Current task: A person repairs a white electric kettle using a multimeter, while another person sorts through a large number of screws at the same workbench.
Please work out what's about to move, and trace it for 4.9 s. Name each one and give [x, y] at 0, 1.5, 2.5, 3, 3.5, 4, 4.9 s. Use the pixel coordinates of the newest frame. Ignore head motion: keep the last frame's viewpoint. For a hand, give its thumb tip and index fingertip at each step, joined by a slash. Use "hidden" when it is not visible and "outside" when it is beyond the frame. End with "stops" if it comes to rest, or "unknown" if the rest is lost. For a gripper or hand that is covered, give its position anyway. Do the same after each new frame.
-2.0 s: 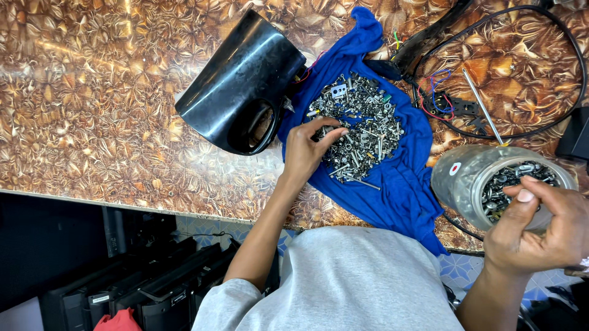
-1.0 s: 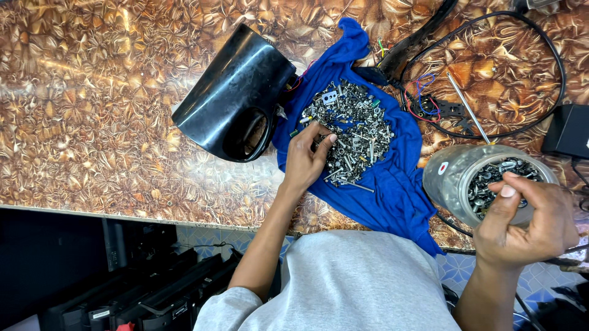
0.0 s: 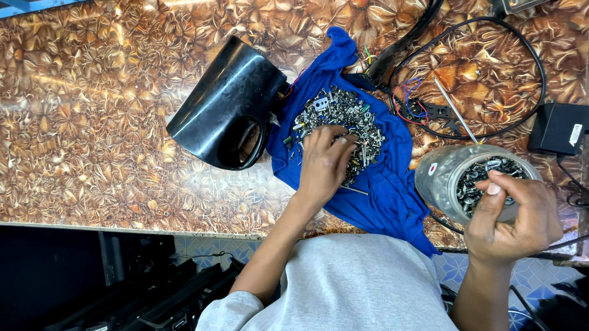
left hand: [353, 146]/[354, 137] [405, 229]/[409, 208] [388, 174]/[399, 165] [364, 150]/[372, 123] [393, 175]/[419, 144] [389, 176]/[415, 154] [338, 148]/[355, 139]
right hand: [499, 182]/[498, 174] [502, 195]/[490, 180] [485, 193]/[474, 175] [508, 193]/[504, 182] [508, 188]/[501, 174] [511, 188]/[508, 173] [511, 193]/[508, 179]

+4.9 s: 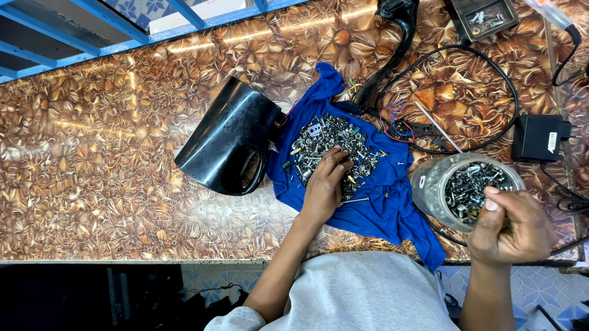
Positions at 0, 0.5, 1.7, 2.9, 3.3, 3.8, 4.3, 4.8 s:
left hand: [336, 172]/[351, 163] [357, 176]/[355, 157] [357, 178]/[364, 170] [349, 174]/[356, 174] [355, 173]/[360, 173] [356, 172]/[362, 173] [357, 172]/[362, 173] [360, 175]/[366, 168]
right hand: [497, 203]/[494, 190] [497, 205]/[494, 192] [498, 207]/[495, 192] [500, 209]/[495, 196] [543, 229]/[537, 216] [569, 242]/[552, 219] [568, 238]/[551, 219] [564, 236]/[545, 215]

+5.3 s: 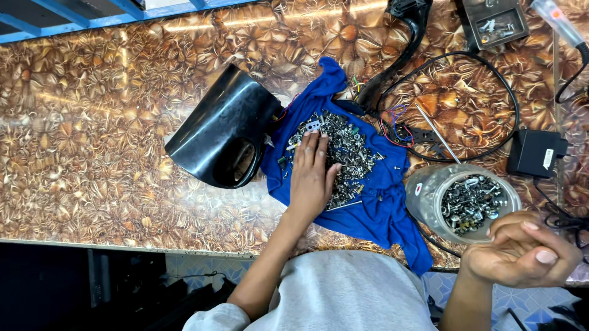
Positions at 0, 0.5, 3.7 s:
left hand: [340, 167]/[334, 142] [370, 181]/[351, 144] unknown
right hand: [549, 254]/[533, 228] [543, 248]/[529, 226] [510, 238]/[489, 212]

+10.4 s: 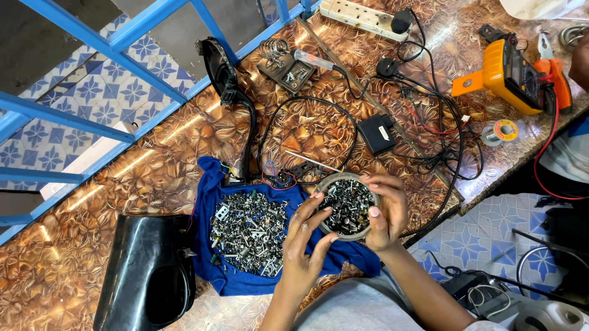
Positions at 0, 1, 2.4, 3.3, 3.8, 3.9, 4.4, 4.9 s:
left hand: [334, 234]/[330, 209] [339, 229]/[335, 204] [350, 231]/[350, 210] [325, 222]/[328, 207] [327, 200]/[326, 198] [328, 201]/[326, 199] stops
right hand: [375, 207]/[372, 190] [375, 207]/[371, 190] [377, 209]/[365, 194] stops

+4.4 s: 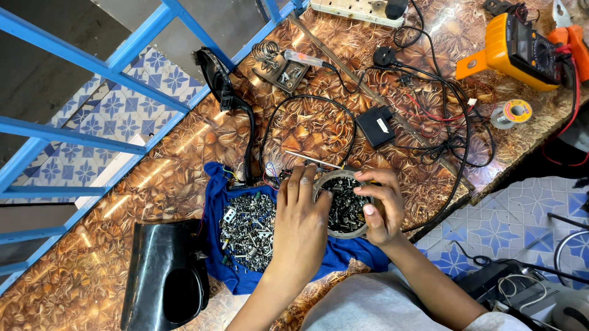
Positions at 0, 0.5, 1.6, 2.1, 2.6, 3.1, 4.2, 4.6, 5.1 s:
clear plastic jar of screws: [343, 204] [341, 205] [341, 204] [341, 204] [340, 204] [340, 205] [333, 209] stops
left hand: [322, 207]/[323, 202] [321, 204]/[323, 199] [318, 216]/[329, 209] [319, 214]/[334, 201] [309, 216]/[317, 205] [354, 241]/[308, 189] [322, 240]/[320, 181] [326, 243]/[312, 191] [304, 240]/[301, 219]
right hand: [371, 205]/[356, 192] [368, 206]/[355, 193] [368, 206]/[355, 193] [368, 206]/[354, 193] [368, 206]/[355, 193] [367, 207]/[354, 194] [346, 230]/[350, 203] [349, 214]/[344, 193] [350, 210]/[330, 190]

